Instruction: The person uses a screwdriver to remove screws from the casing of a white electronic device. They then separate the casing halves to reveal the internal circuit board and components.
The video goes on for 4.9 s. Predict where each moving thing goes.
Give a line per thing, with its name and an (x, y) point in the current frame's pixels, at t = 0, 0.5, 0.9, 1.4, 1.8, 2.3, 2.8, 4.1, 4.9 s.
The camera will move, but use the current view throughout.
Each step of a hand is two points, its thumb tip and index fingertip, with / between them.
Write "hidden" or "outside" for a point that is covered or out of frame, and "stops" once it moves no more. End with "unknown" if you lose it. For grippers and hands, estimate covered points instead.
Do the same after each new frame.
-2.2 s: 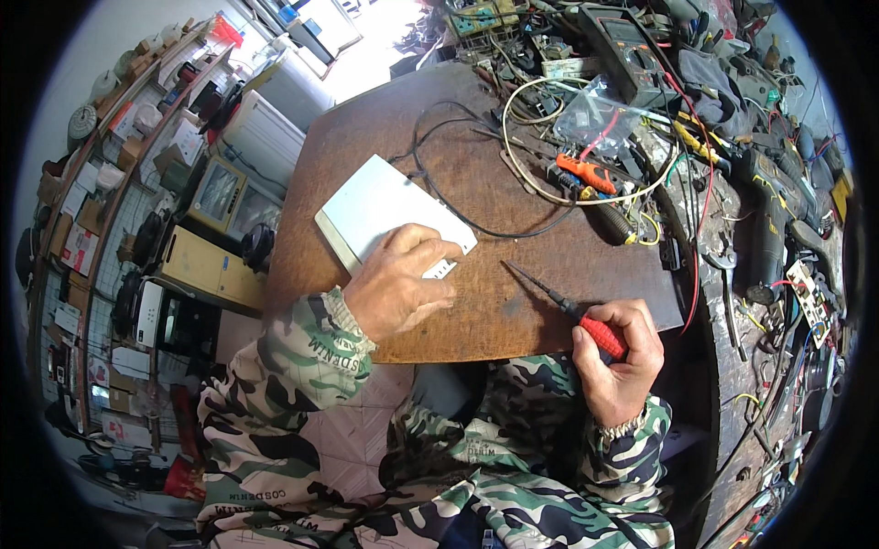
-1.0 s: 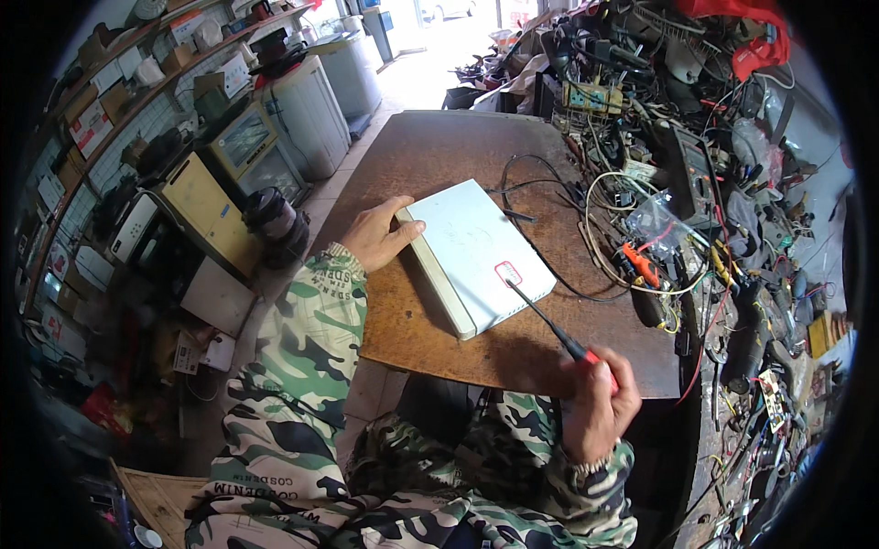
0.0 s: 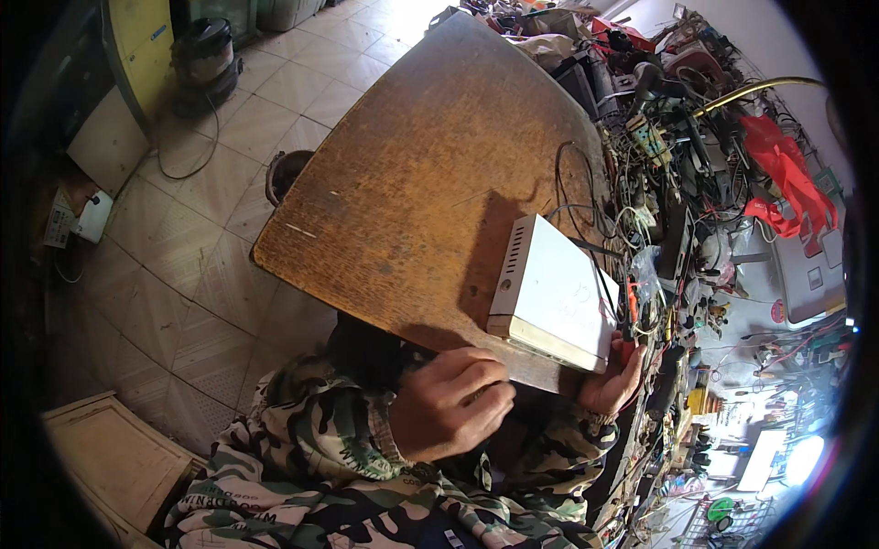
red and black screwdriver: (624, 347) (630, 349) (672, 355) (682, 369) stops
white device top cover: (560, 288) (559, 292) (559, 292) (564, 296) (563, 293) (578, 283) (579, 282) (594, 222) (594, 112)
black power cord: (580, 206) (580, 206) (580, 206) (580, 206) (580, 206) (580, 206) (580, 206) (592, 207) (633, 227)
left hand: (508, 406)/(513, 393) outside (485, 333)/(557, 228) (457, 303)/(529, 204) (463, 298)/(535, 207) (477, 294)/(541, 188) (489, 306)/(548, 198) (488, 30)/(498, 78) (554, 105)/(528, 49)
right hand: (644, 350)/(627, 339) (649, 352)/(630, 340) (674, 349)/(675, 344) (659, 358)/(676, 353) (575, 366)/(603, 327) (598, 343)/(611, 316) (598, 338)/(612, 303) (630, 306)/(622, 298) (613, 312)/(609, 308)

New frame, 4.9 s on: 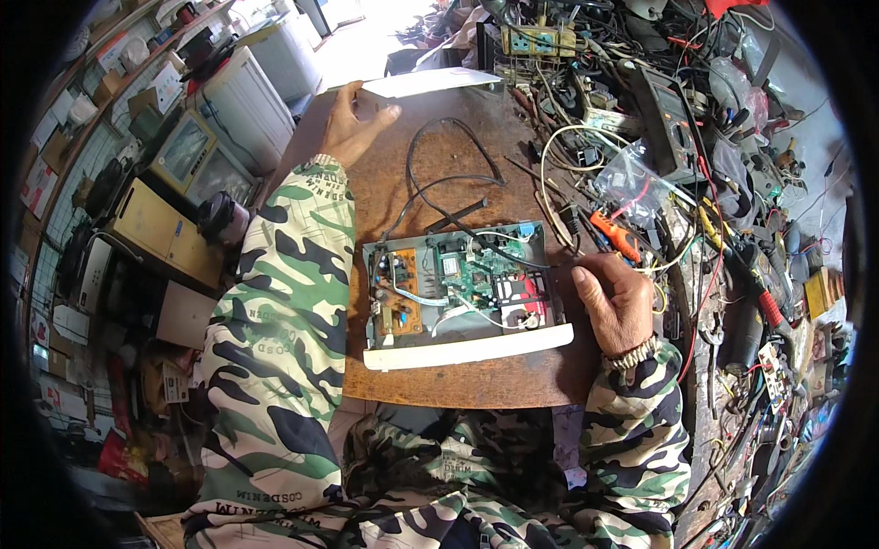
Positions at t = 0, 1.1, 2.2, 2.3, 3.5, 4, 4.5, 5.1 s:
white device top cover: (429, 84) (418, 108) stops
device base with circuit boards: (461, 291) (462, 294) (464, 265) (465, 266) (461, 266) (456, 247) (464, 217) (464, 215)
black power cord: (453, 181) (365, 216) (365, 216) (365, 216) (365, 216) (347, 211) (409, 124) (421, 117)
left hand: (399, 111)/(360, 85) (376, 253)/(376, 255) (456, 314)/(445, 294) (456, 315)/(444, 296) (432, 275)/(399, 275) (441, 276)/(397, 191) (437, 247)/(400, 170) (438, 251)/(400, 168)
right hand: (578, 271)/(582, 266) (564, 306)/(571, 300) (499, 267)/(532, 248) (498, 267)/(531, 248) (507, 255)/(533, 246) (513, 240)/(534, 235) (522, 218)/(544, 191) (520, 221)/(542, 194)

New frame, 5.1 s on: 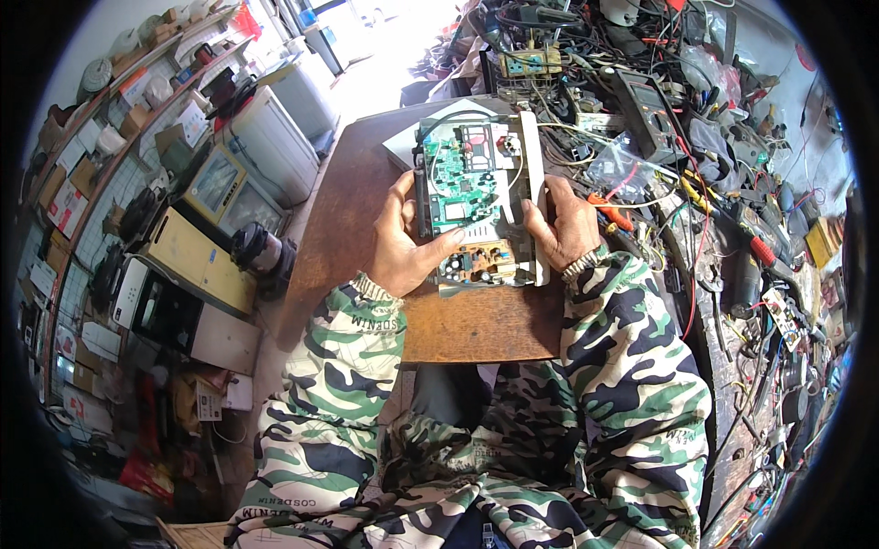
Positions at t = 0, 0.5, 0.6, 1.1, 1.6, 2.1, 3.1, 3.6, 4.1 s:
device base with circuit boards: (479, 200) (477, 200) (478, 200) (477, 199) (476, 202) (471, 202) (475, 218) (476, 221) (483, 232)
black power cord: (442, 118) (452, 115) (453, 116) (453, 115) (457, 121) (454, 122) (441, 133) (431, 140) (411, 173)
left hand: (462, 231)/(426, 171) (458, 231)/(428, 174) (459, 232)/(430, 174) (461, 233)/(423, 169) (458, 230)/(431, 177) (456, 230)/(427, 177) (457, 237)/(429, 185) (461, 237)/(430, 190) (466, 250)/(435, 206)
right hand: (525, 205)/(541, 184) (522, 204)/(538, 185) (522, 205)/(538, 186) (522, 204)/(538, 184) (531, 189)/(530, 203) (528, 191)/(528, 207) (526, 202)/(527, 212) (532, 198)/(532, 218) (528, 210)/(534, 219)

